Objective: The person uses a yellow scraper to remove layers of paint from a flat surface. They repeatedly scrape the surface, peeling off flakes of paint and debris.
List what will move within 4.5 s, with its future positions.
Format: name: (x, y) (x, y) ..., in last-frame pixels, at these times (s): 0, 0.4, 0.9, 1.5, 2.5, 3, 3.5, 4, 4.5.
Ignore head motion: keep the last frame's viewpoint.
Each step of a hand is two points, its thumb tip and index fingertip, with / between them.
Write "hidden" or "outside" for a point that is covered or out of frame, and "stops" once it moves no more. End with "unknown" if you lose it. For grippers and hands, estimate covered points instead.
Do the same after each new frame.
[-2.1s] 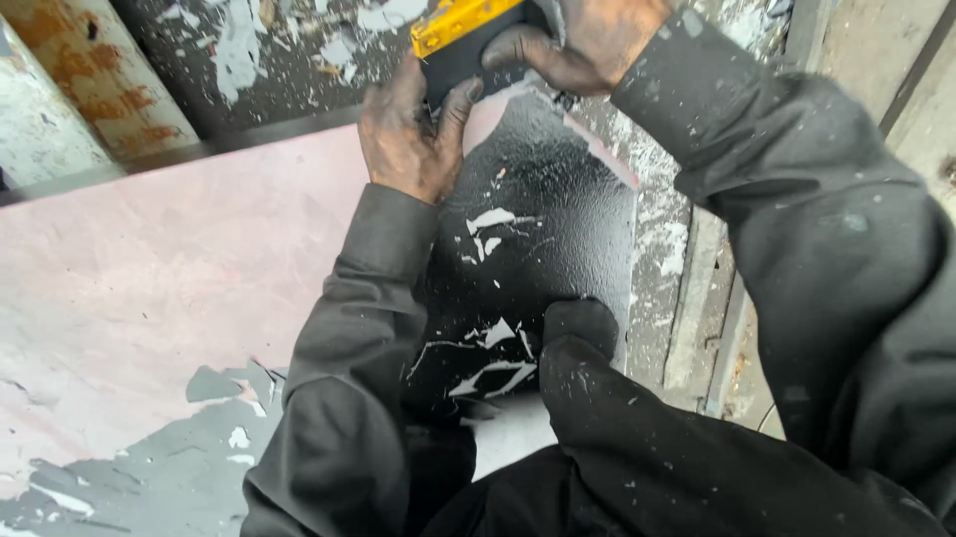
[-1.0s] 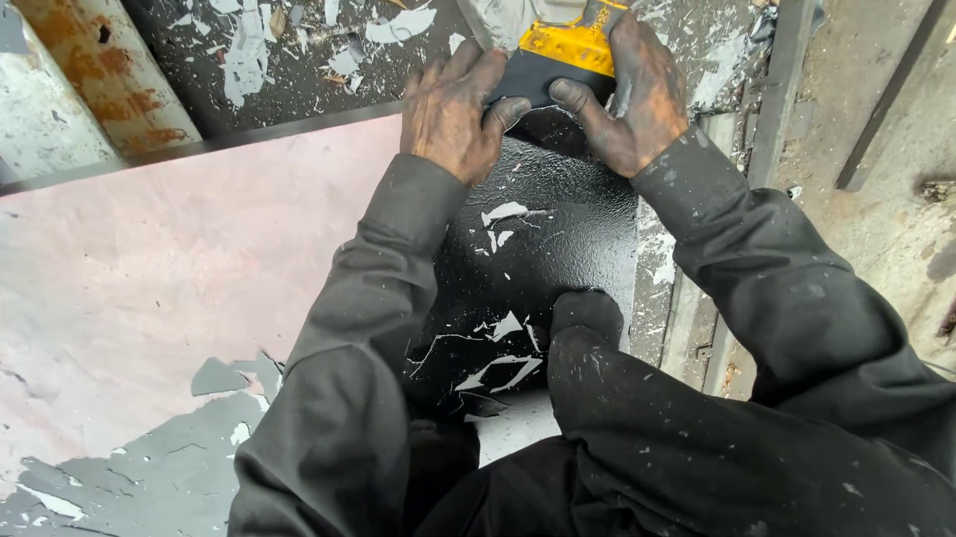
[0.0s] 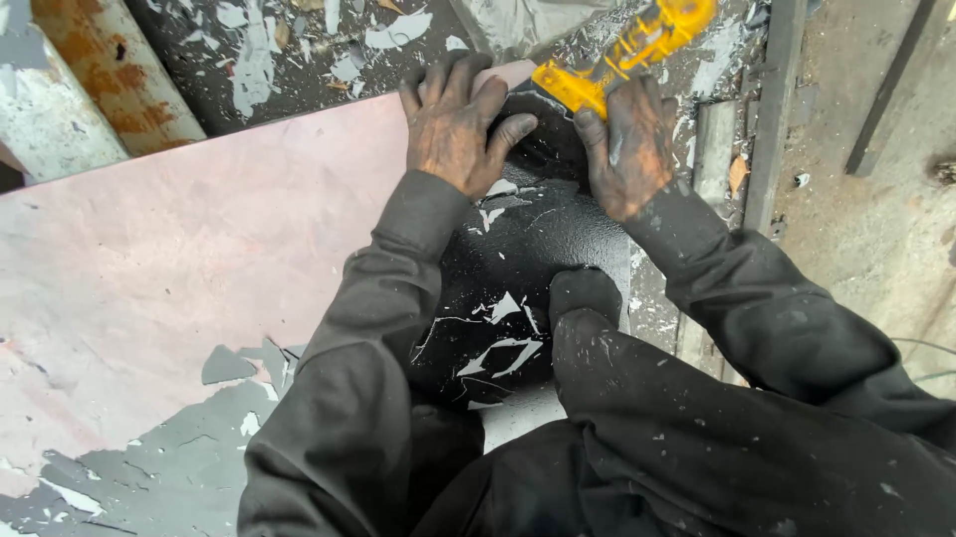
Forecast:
yellow-handled paint scraper: (586, 87) (552, 282) outside (443, 93) (419, 74) (427, 86) (422, 98) (435, 84) (485, 94)
dark paint flake: (545, 127) (524, 244) hidden hidden hidden hidden hidden hidden hidden
left hand: (536, 126)/(501, 101) (492, 249)/(504, 233) outside (399, 140)/(368, 93) (405, 113)/(373, 54) (412, 117)/(379, 61) (425, 136)/(378, 98) (431, 130)/(386, 85) (458, 130)/(443, 72)
right hand: (579, 113)/(587, 85) (563, 271)/(570, 265) outside (445, 139)/(447, 55) (417, 117)/(432, 55) (421, 133)/(441, 68) (442, 133)/(439, 71) (450, 118)/(455, 69) (466, 131)/(502, 82)

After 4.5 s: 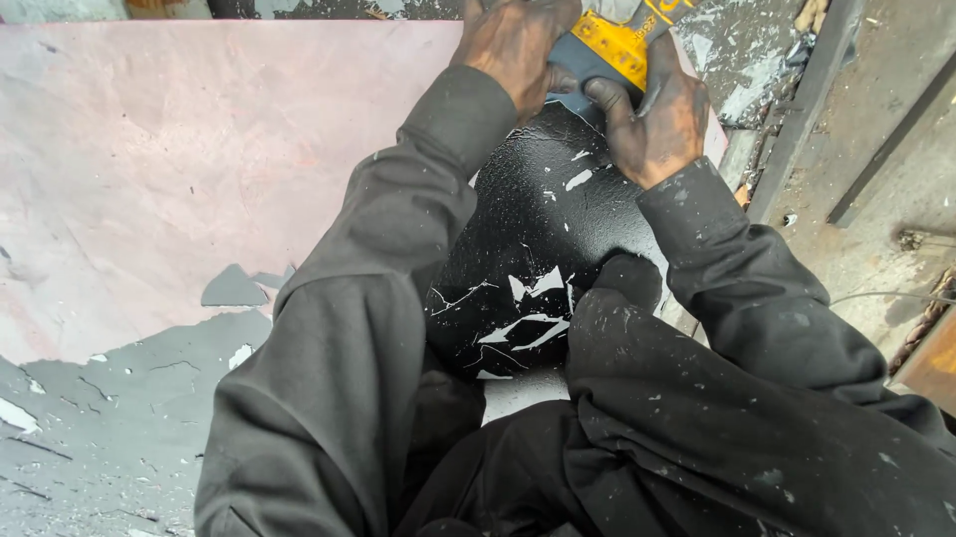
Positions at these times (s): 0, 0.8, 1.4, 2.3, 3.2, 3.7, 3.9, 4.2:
yellow-handled paint scraper: (615, 46) (608, 92) (555, 124) (568, 123) (591, 118) (582, 140) (583, 151) (582, 164)
left hand: (567, 79)/(575, 9) (567, 79)/(572, 26) (507, 130)/(498, 114) (541, 160)/(536, 96) (578, 149)/(574, 106) (560, 162)/(568, 119) (548, 164)/(571, 117) (539, 163)/(574, 123)
right hand: (583, 82)/(636, 38) (577, 127)/(599, 112) (549, 161)/(571, 130) (567, 161)/(586, 104) unknown

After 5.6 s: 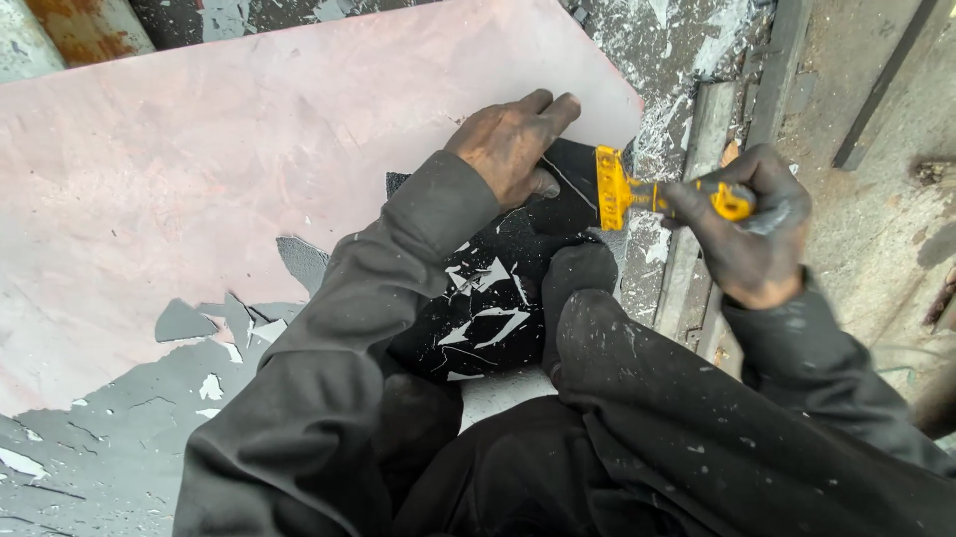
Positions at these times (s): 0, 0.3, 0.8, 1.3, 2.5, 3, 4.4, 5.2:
yellow-handled paint scraper: (618, 189) (664, 198) (701, 188) (636, 203) (652, 224) (640, 156) (543, 271) (500, 82)
dark paint flake: (560, 201) (562, 194) (548, 194) (474, 74) hidden hidden hidden hidden
left hand: (550, 186)/(574, 92) (534, 148)/(580, 82) (507, 182)/(531, 171) (456, 92)/(447, 53) (383, 41)/(360, 4) (580, 129)/(595, 59) (449, 211)/(449, 176) (470, 131)/(433, 92)
right hand: (690, 186)/(720, 192) (687, 229)/(698, 180) (717, 219)/(726, 195) (651, 234)/(655, 207) (663, 265)/(667, 234) (670, 173)/(682, 129) (583, 283)/(560, 254) (582, 29)/outside

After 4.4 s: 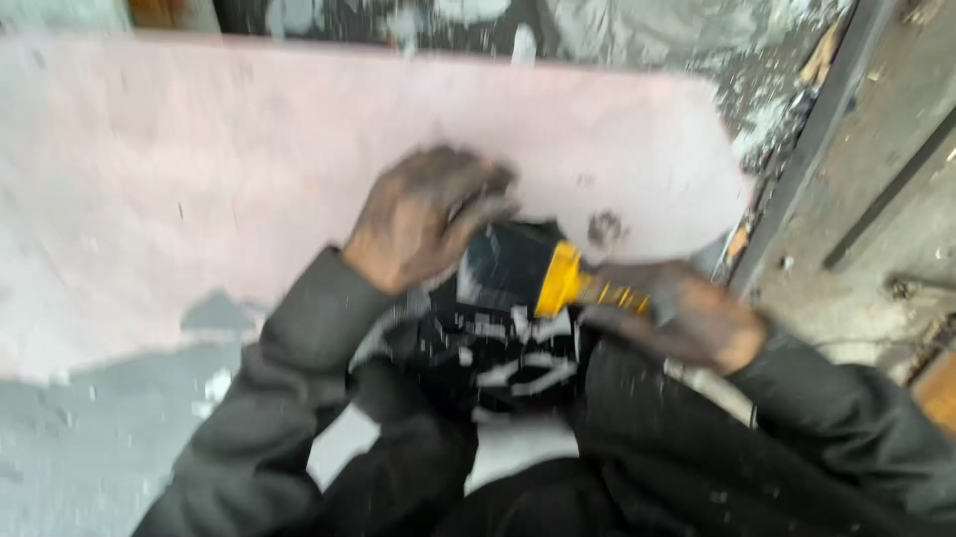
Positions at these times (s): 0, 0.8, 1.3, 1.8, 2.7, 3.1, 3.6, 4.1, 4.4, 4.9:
yellow-handled paint scraper: (565, 282) (570, 86) (566, 87) (461, 117) (498, 142) (516, 144) (521, 156) (558, 181) (533, 250) (662, 101)
dark paint flake: hidden hidden hidden hidden hidden (515, 203) (517, 202) (524, 226) (522, 291) hidden
left hand: (501, 203)/(513, 167) (524, 126)/(498, 77) (532, 144)/(515, 82) (490, 161)/(444, 135) (497, 187)/(469, 159) (474, 183)/(479, 168) (468, 193)/(484, 183) (498, 239)/(489, 222) (473, 275)/(498, 259) (489, 22)/outside
right hand: (603, 301)/(584, 269) (668, 56)/(682, 24) unknown

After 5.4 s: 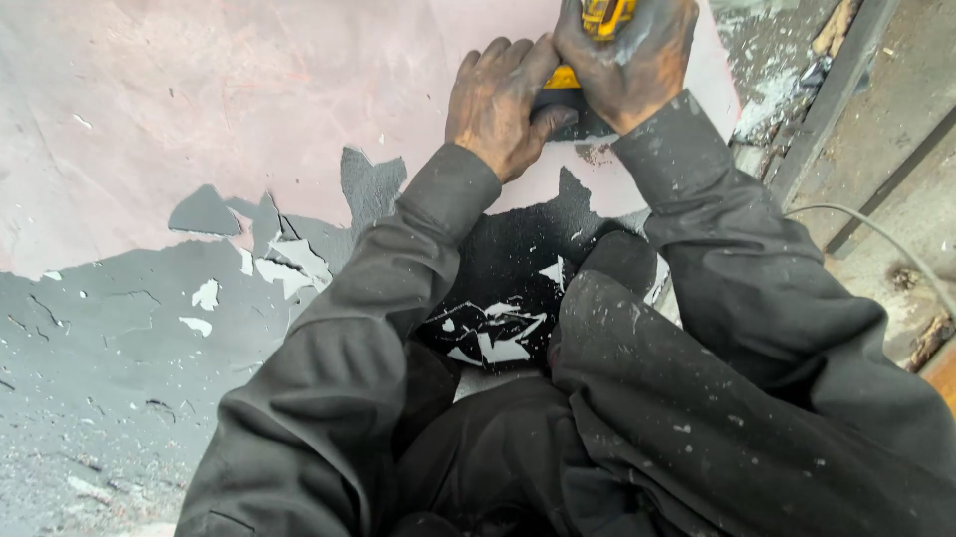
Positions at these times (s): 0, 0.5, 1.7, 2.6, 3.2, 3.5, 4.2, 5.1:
yellow-handled paint scraper: (568, 75) (589, 117) (734, 32) (714, 144) (707, 195) (696, 184) (701, 207) (690, 228)
dark paint flake: hidden hidden hidden hidden hidden hidden (662, 246) (644, 312)
left hand: (566, 116)/(553, 37) (575, 162)/(568, 94) (691, 62)/(700, 7) (658, 194)/(686, 152) (657, 197)/(695, 166) (677, 195)/(694, 161) (662, 209)/(683, 206) (619, 281)/(639, 272)
right hand: (581, 19)/outside (611, 61)/(676, 6) (689, 45)/outside (648, 168)/(731, 117) (722, 197)/(746, 154) (714, 184)/(731, 157) (726, 210)/(747, 196) (712, 233)/(711, 219)

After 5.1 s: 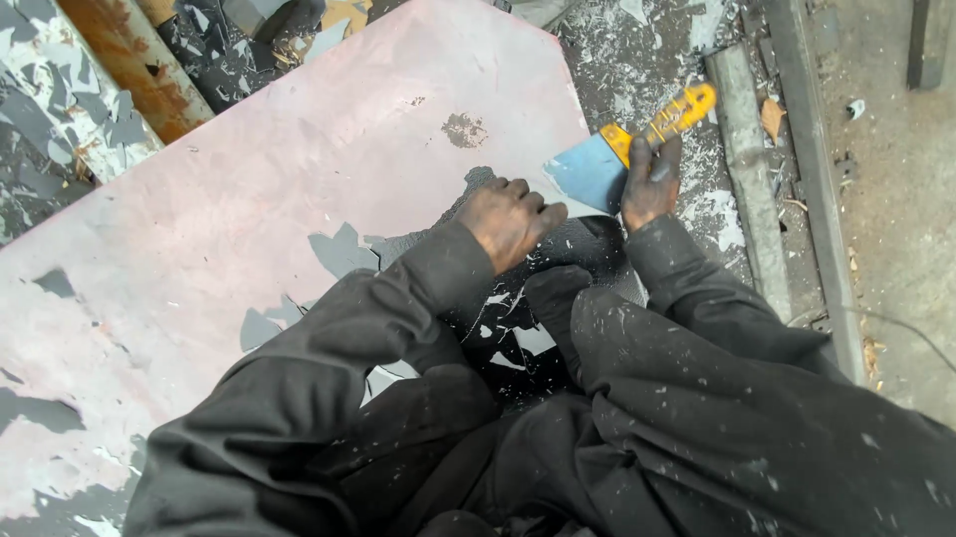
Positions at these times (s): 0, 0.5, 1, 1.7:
yellow-handled paint scraper: (621, 145) (549, 261) (670, 168) (692, 156)
dark paint flake: (580, 236) (520, 288) hidden hidden
left hand: (531, 219)/(553, 204) (483, 316)/(506, 290) (468, 130)/(443, 66) (614, 154)/(629, 130)
right hand: (636, 135)/(644, 125) (617, 224)/(617, 217) (662, 176)/(700, 148) (696, 164)/(725, 140)

